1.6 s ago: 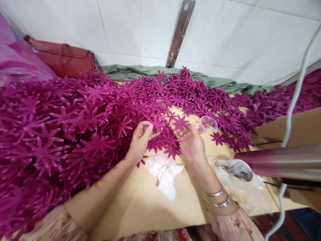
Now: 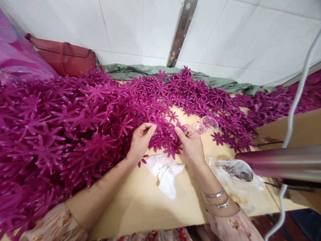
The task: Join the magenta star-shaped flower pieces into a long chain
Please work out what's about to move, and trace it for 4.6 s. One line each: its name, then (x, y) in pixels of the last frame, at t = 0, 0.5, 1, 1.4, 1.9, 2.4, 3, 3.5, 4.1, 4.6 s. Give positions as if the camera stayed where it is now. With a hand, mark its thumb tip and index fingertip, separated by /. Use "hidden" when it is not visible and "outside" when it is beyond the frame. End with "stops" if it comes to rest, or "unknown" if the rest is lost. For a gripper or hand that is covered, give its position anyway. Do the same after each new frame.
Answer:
left hand: (157, 126)/(155, 129) (156, 125)/(155, 129) (157, 125)/(155, 130) (160, 131)/(160, 133) (156, 127)/(159, 123) (163, 132)/(158, 120) (163, 130)/(160, 128) (158, 127)/(154, 124) (163, 131)/(159, 127) (164, 133)/(161, 130)
right hand: (175, 127)/(179, 134) (176, 126)/(181, 139) (178, 125)/(178, 137) (167, 131)/(168, 125) (174, 129)/(172, 130) (166, 132)/(168, 128) (178, 127)/(178, 128) (185, 123)/(182, 126) (168, 131)/(168, 126) (172, 128)/(171, 130)

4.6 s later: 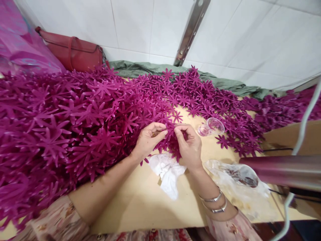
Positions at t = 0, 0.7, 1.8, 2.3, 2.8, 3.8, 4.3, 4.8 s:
left hand: (169, 133)/(165, 129) (169, 132)/(166, 129) (164, 127)/(159, 128) (160, 124)/(156, 126) (161, 124)/(155, 125) (170, 131)/(168, 131) (170, 132)/(166, 133) (168, 131)/(164, 132)
right hand: (177, 128)/(176, 130) (171, 131)/(170, 131) (179, 128)/(184, 124) (190, 125)/(191, 126) (180, 130)/(181, 124) (172, 131)/(171, 134) stops

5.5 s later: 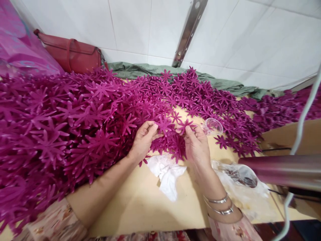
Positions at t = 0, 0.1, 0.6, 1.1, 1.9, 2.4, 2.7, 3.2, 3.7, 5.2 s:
left hand: (159, 124)/(156, 127) (159, 125)/(156, 128) (166, 130)/(163, 133) (166, 130)/(161, 133) (159, 124)/(153, 128) (159, 124)/(153, 128) (158, 124)/(154, 128) (159, 124)/(153, 128) (166, 129)/(161, 133) (169, 132)/(167, 131)
right hand: (186, 126)/(186, 126) (186, 128)/(183, 124) (169, 133)/(168, 131) (170, 133)/(172, 131) (200, 121)/(192, 124) (185, 125)/(190, 130) (184, 126)/(187, 132) (185, 126)/(196, 137) (169, 132)/(171, 130) (171, 133)/(169, 136)

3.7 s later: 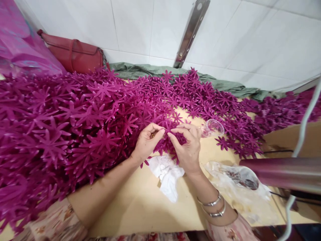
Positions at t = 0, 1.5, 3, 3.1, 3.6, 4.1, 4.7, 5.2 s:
left hand: (167, 130)/(162, 133) (170, 133)/(168, 132) (161, 125)/(157, 128) (163, 126)/(160, 129) (170, 133)/(167, 134) (166, 130)/(164, 132) (164, 127)/(161, 132) (163, 126)/(159, 130)
right hand: (171, 132)/(172, 131) (172, 134)/(170, 136) (179, 134)/(182, 120) (176, 134)/(178, 121) (171, 135)/(171, 133) (178, 130)/(178, 132) (193, 127)/(197, 127) (185, 130)/(186, 123)

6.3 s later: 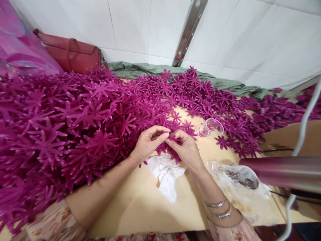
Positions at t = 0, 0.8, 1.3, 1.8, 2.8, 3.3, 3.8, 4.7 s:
chain of magenta star-shaped flowers: (169, 137) (166, 137) (168, 131) (167, 119) (154, 109) (143, 120) (140, 112) hidden
left hand: (168, 134)/(169, 132) (157, 127)/(154, 118) (179, 152)/(187, 150) (173, 136)/(176, 129) (158, 127)/(161, 119) (178, 147)/(181, 143) unknown
right hand: (165, 138)/(172, 142) (176, 131)/(180, 124) (198, 127)/(192, 124) (192, 129)/(186, 127) (172, 119)/(173, 110) (145, 116)/(145, 112) (155, 105)/(153, 102) (172, 127)/(172, 115)

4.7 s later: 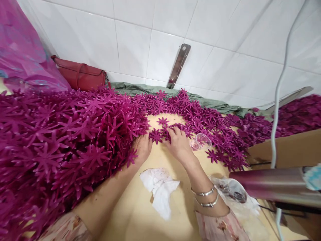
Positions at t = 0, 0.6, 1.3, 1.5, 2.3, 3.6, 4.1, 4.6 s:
teal and white striped cloth: (313, 179) (313, 179) (313, 179) (313, 179) (313, 179) outside outside (153, 219)
magenta star-shaped flower piece: (166, 133) (162, 160) stops
magenta star-shaped flower piece: (156, 136) (156, 144) (162, 144) (162, 144) (162, 145) (171, 146) stops
left hand: (149, 138)/(153, 132) (146, 138)/(153, 137) (159, 147)/(168, 137) (161, 144)/(166, 138) (163, 147)/(167, 142) (168, 150)/(169, 151) stops
right hand: (166, 140)/(167, 129) (167, 135)/(165, 128) (169, 143)/(165, 143) (170, 141)/(167, 139) (171, 142)/(168, 131) outside outside (161, 229)/(164, 211)

